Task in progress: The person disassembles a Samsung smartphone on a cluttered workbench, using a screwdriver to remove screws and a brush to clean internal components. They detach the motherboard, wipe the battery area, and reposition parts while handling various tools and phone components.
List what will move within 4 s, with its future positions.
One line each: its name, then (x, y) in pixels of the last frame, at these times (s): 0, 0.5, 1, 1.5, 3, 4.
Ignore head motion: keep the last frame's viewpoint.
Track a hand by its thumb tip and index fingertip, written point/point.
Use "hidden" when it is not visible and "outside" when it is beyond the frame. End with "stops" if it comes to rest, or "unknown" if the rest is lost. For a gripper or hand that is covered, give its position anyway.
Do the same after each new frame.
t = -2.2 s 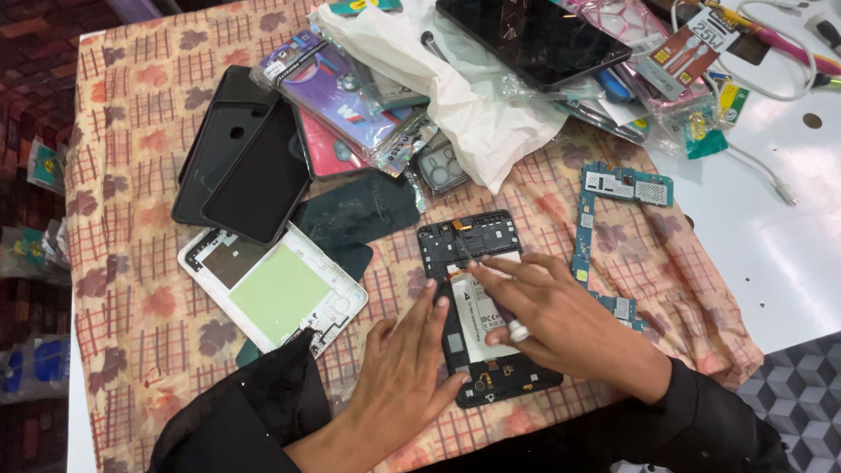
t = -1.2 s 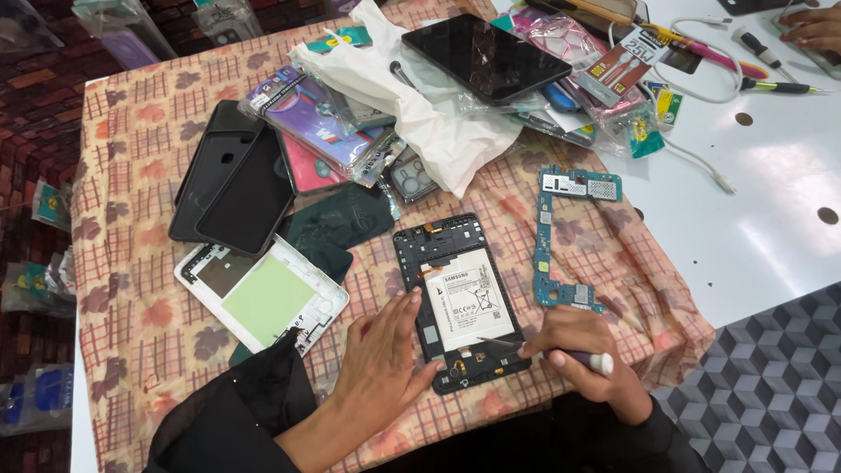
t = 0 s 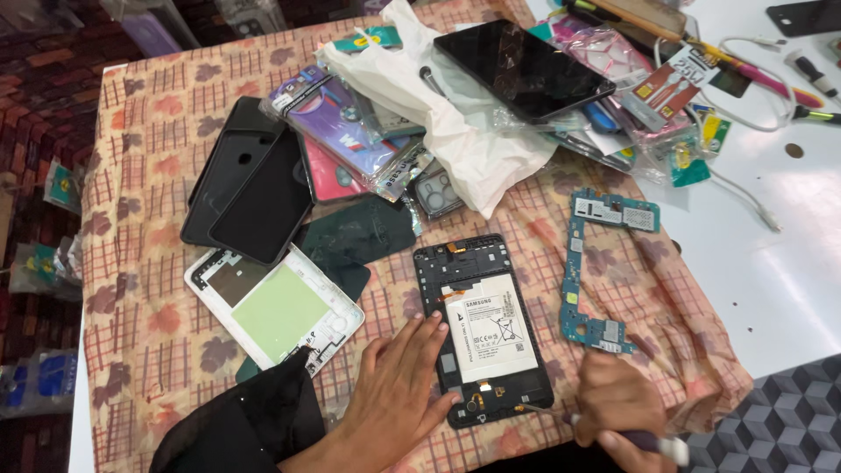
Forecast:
purple-handled screwdriver with white cap: (628, 438) (633, 413) (637, 393) (641, 377) (518, 424) (500, 424)
blue C-shaped motherboard: (576, 267) (576, 267) (576, 267) (579, 287) (439, 343) (432, 348)
left hand: (456, 400)/(438, 329) (458, 398)/(443, 327) (490, 425)/(504, 409) (479, 432)/(493, 415) (471, 427)/(455, 406) (468, 455)/(435, 375)
right hand: (608, 444)/(590, 439) (592, 444)/(588, 413) (598, 375)/(602, 364) (614, 385)/(623, 363) (506, 451)/(512, 430) (486, 454)/(499, 433)

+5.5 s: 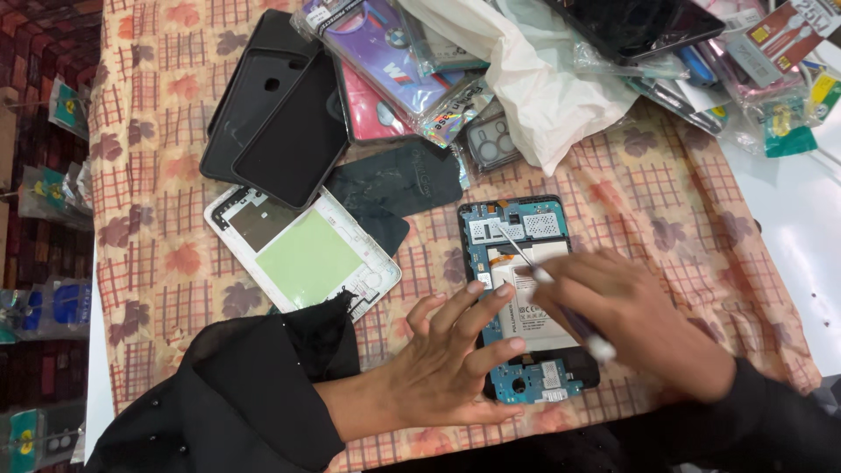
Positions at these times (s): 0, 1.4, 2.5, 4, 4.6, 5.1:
purple-handled screwdriver with white cap: (557, 296) (529, 278) (517, 277) (521, 298) (521, 280) (518, 285)
left hand: (520, 416)/(516, 343) (508, 368)/(468, 260) stops
right hand: (549, 315)/(544, 296) (522, 284)/(511, 271) (511, 277)/(507, 273) (528, 315)/(511, 293) (521, 294)/(513, 284) (520, 299)/(508, 284)

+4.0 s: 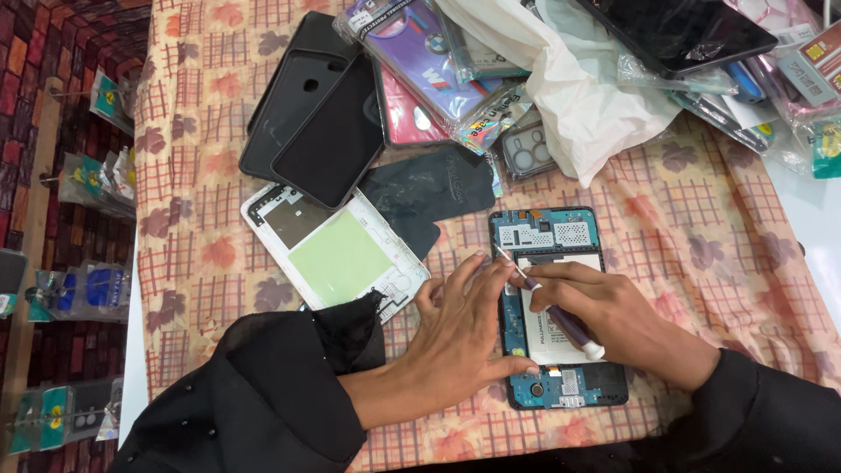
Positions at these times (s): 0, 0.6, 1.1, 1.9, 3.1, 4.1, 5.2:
purple-handled screwdriver with white cap: (549, 306) (551, 288) (547, 294) (543, 312) (566, 238) (542, 259) (586, 237)
left hand: (532, 375)/(504, 266) (532, 377)/(503, 267) (532, 377)/(502, 266) (531, 374)/(502, 266) (531, 374)/(506, 268) (529, 372)/(507, 270) (537, 415)/(537, 374)
right hand: (556, 324)/(539, 301) (550, 303)/(543, 292) (548, 308)/(538, 292) (551, 315)/(531, 299) (573, 241)/(554, 233) (560, 288)/(533, 247) (573, 254)/(578, 228)

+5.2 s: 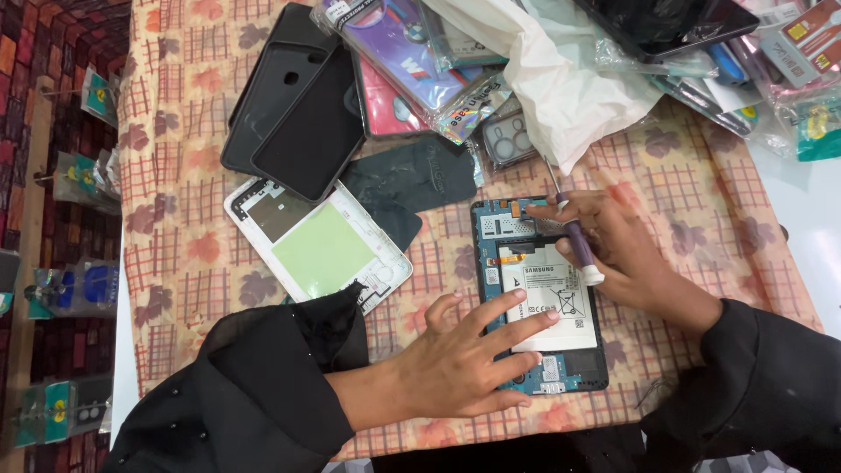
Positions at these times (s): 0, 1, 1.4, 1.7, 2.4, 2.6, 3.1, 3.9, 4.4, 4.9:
purple-handled screwdriver with white cap: (572, 226) (615, 264) (626, 331) (621, 325) (539, 202) (538, 200) (533, 211) (538, 212) (526, 205) (536, 206)
left hand: (524, 405)/(523, 365) (515, 385)/(524, 341) (527, 375)/(511, 360) (525, 372)/(513, 374) (533, 361)/(523, 351) (530, 359)/(522, 351) (531, 357)/(521, 347) (547, 388)/(521, 348) (542, 382)/(523, 354) (542, 381)/(525, 353)
right hand: (558, 243)/(563, 217) (599, 270)/(613, 257) (601, 331)/(614, 322) (590, 328)/(607, 319) (525, 216)/(519, 205) (526, 220)/(522, 205) (547, 227)/(524, 215) (551, 222)/(524, 208) (543, 210)/(519, 205) (551, 219)/(523, 205)

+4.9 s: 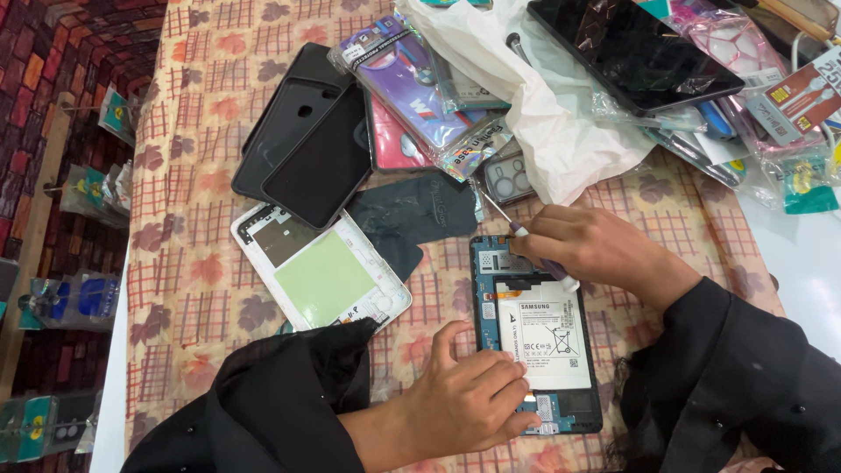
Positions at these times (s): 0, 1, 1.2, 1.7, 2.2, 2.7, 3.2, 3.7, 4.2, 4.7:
purple-handled screwdriver with white cap: (532, 244) (533, 238) (537, 245) (530, 292) (603, 280) (569, 307) (559, 238) (561, 241) (557, 243) (546, 242)
left hand: (532, 420)/(516, 389) (534, 418)/(513, 387) (535, 408)/(510, 383) (488, 342)/(477, 285) (487, 333)/(481, 273) (481, 333)/(491, 279) (485, 334)/(492, 278) (503, 362)/(491, 269) (504, 359)/(480, 261) (483, 322)/(472, 254)
right hand: (547, 258)/(520, 243) (542, 252)/(520, 235) (548, 263)/(526, 245) (522, 310)/(517, 293) (590, 268)/(590, 283) (553, 312)/(569, 302) (534, 261)/(541, 240) (546, 296)/(539, 243) (532, 271)/(541, 245) (527, 260)/(524, 239)

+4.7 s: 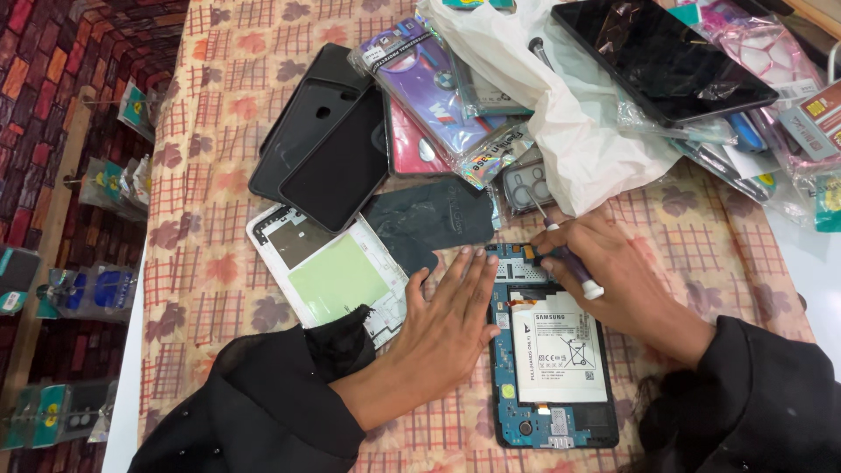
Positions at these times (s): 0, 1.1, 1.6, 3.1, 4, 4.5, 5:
purple-handled screwdriver with white cap: (565, 250) (578, 259) (578, 255) (570, 250) (552, 236) (533, 235) (543, 211)
left hand: (498, 328)/(489, 260) (501, 336)/(488, 263) (535, 446)/(552, 389) (546, 450)/(574, 427) (538, 450)/(541, 386) stops
right hand: (544, 268)/(543, 246) (570, 285)/(566, 265) (569, 279)/(565, 259) (560, 269)/(557, 254) (552, 255)/(538, 233) (547, 259)/(527, 229) (518, 228)/(531, 208)

